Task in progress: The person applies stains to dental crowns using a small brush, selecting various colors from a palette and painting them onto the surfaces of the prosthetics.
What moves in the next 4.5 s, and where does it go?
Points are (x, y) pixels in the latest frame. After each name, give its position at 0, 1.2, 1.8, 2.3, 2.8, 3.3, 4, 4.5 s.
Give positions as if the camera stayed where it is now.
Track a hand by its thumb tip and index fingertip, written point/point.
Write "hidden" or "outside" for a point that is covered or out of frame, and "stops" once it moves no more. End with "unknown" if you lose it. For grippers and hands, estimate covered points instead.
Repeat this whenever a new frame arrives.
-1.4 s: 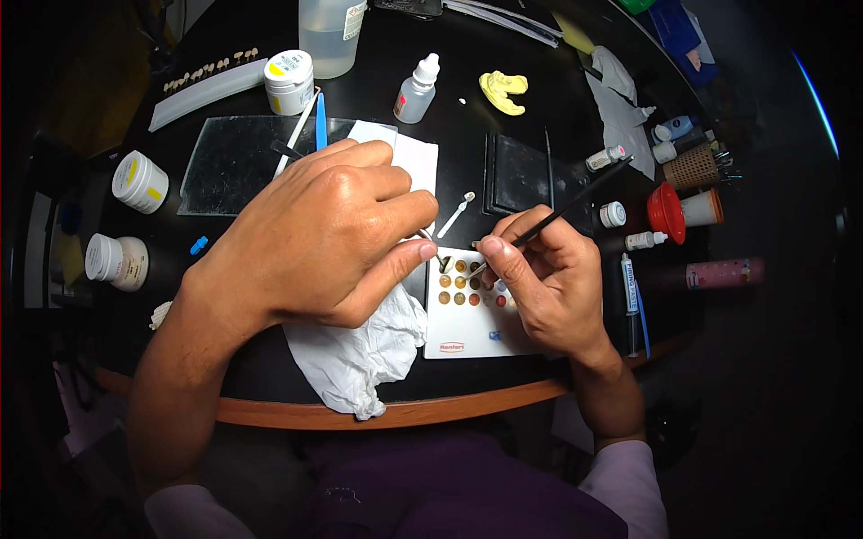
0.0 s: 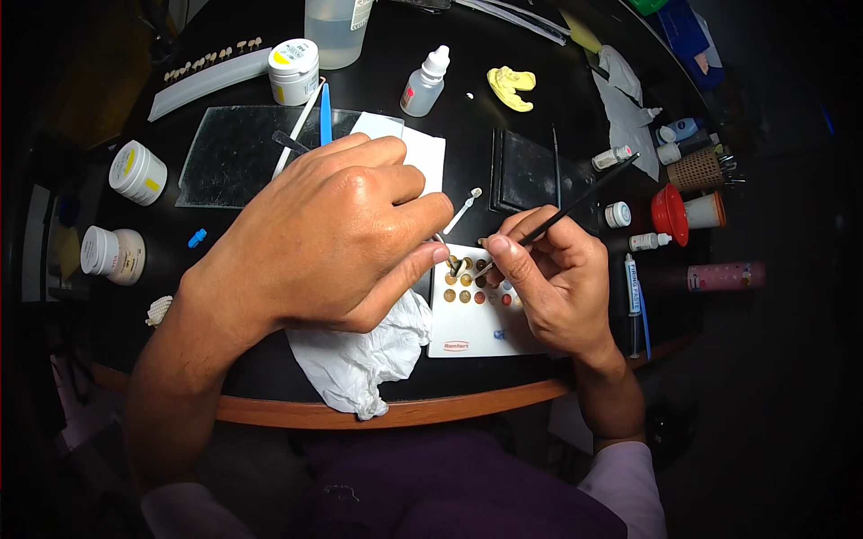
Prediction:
thin black paintbrush: (556, 218) (561, 216) (602, 295) (588, 382) (576, 393) stops
metal tweezers: hidden (433, 236) (413, 238) (421, 239) (425, 246) stops
small ivory dental crown: hidden (464, 266) (485, 276) (478, 308) (474, 320) stops
right hand: (490, 238)/(497, 250) (499, 235)/(505, 244) (561, 276)/(585, 266) (527, 331)/(558, 345) (516, 344)/(546, 362) stops

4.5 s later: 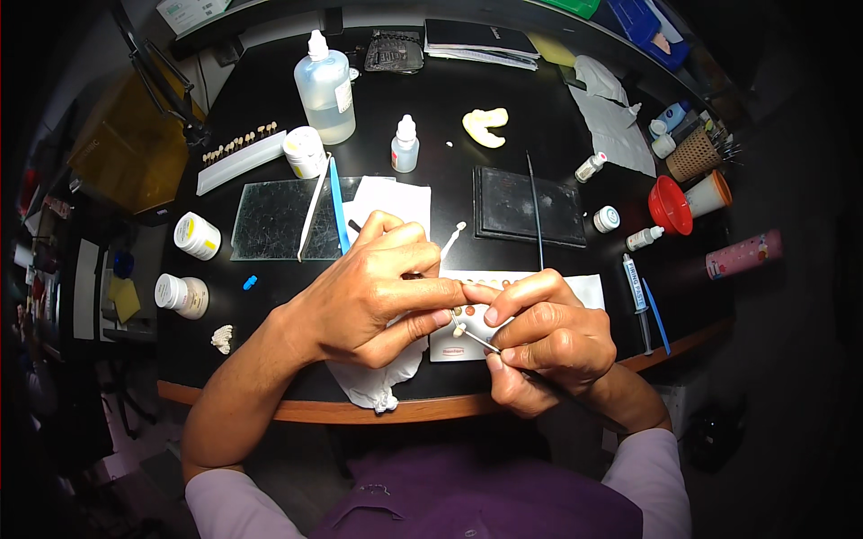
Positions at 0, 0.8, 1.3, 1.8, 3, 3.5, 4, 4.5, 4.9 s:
thin black paintbrush: (543, 381) (635, 345) (609, 365) (607, 366) (562, 343) (560, 357) (559, 367) (547, 387) (547, 385)
metal tweezers: (414, 275) (389, 270) (406, 275) (408, 279) (410, 265) (410, 272) (413, 275) stops
small ivory dental crown: (460, 330) (437, 318) (446, 323) (449, 325) (461, 317) (458, 324) (459, 328) stops
left hand: (440, 320)/(471, 292) (418, 308)/(448, 279) (414, 312)/(455, 279) (420, 312)/(456, 280) (443, 306)/(478, 281) (438, 313)/(474, 284) (439, 315)/(469, 292) (441, 319)/(468, 301) (436, 323)/(462, 300)
right hand: (491, 345)/(510, 355) (596, 316)/(618, 319) (567, 346)/(578, 354) (567, 346)/(577, 354) (508, 325)/(527, 324) (514, 339)/(527, 338) (504, 342)/(524, 345) (493, 350)/(515, 362) (493, 347)/(512, 357)

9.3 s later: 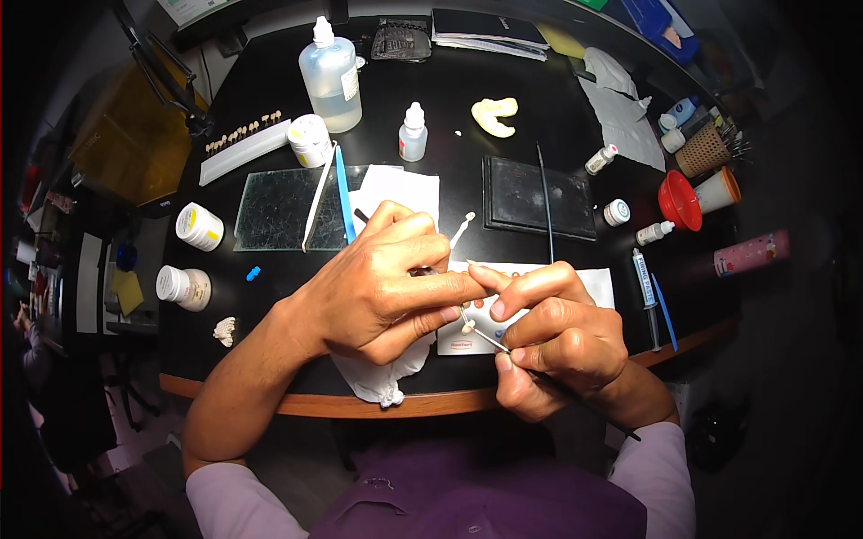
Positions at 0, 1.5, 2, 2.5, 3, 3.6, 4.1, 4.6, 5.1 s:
thin black paintbrush: (557, 384) (555, 388) (557, 385) (560, 383) (556, 384) (559, 384) (568, 372) (568, 369) (550, 370)
small ivory dental crown: (468, 326) (468, 326) (468, 326) (469, 326) (469, 325) (466, 329) (466, 322) (444, 309) (427, 311)
left hand: (445, 318)/(469, 291) (447, 312)/(483, 291) (444, 315)/(474, 291) (451, 313)/(482, 292) (450, 313)/(484, 290) (446, 314)/(478, 292) (447, 311)/(479, 290) (427, 300)/(454, 277) (417, 300)/(438, 279)

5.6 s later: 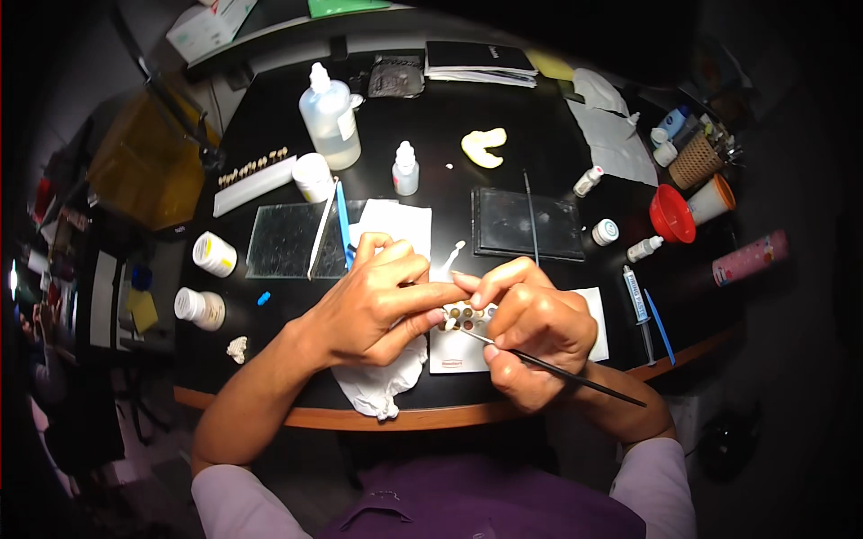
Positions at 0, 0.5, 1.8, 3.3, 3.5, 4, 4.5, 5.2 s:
thin black paintbrush: (553, 369) (540, 385) hidden hidden (535, 388) stops
metal tweezers: (410, 284) (414, 295) (416, 296) (418, 297) stops
small ivory dental crown: (450, 323) (458, 339) stops
left hand: (434, 317)/(454, 294) (439, 331)/(471, 307) (439, 331)/(466, 304) (439, 334)/(458, 311) stops

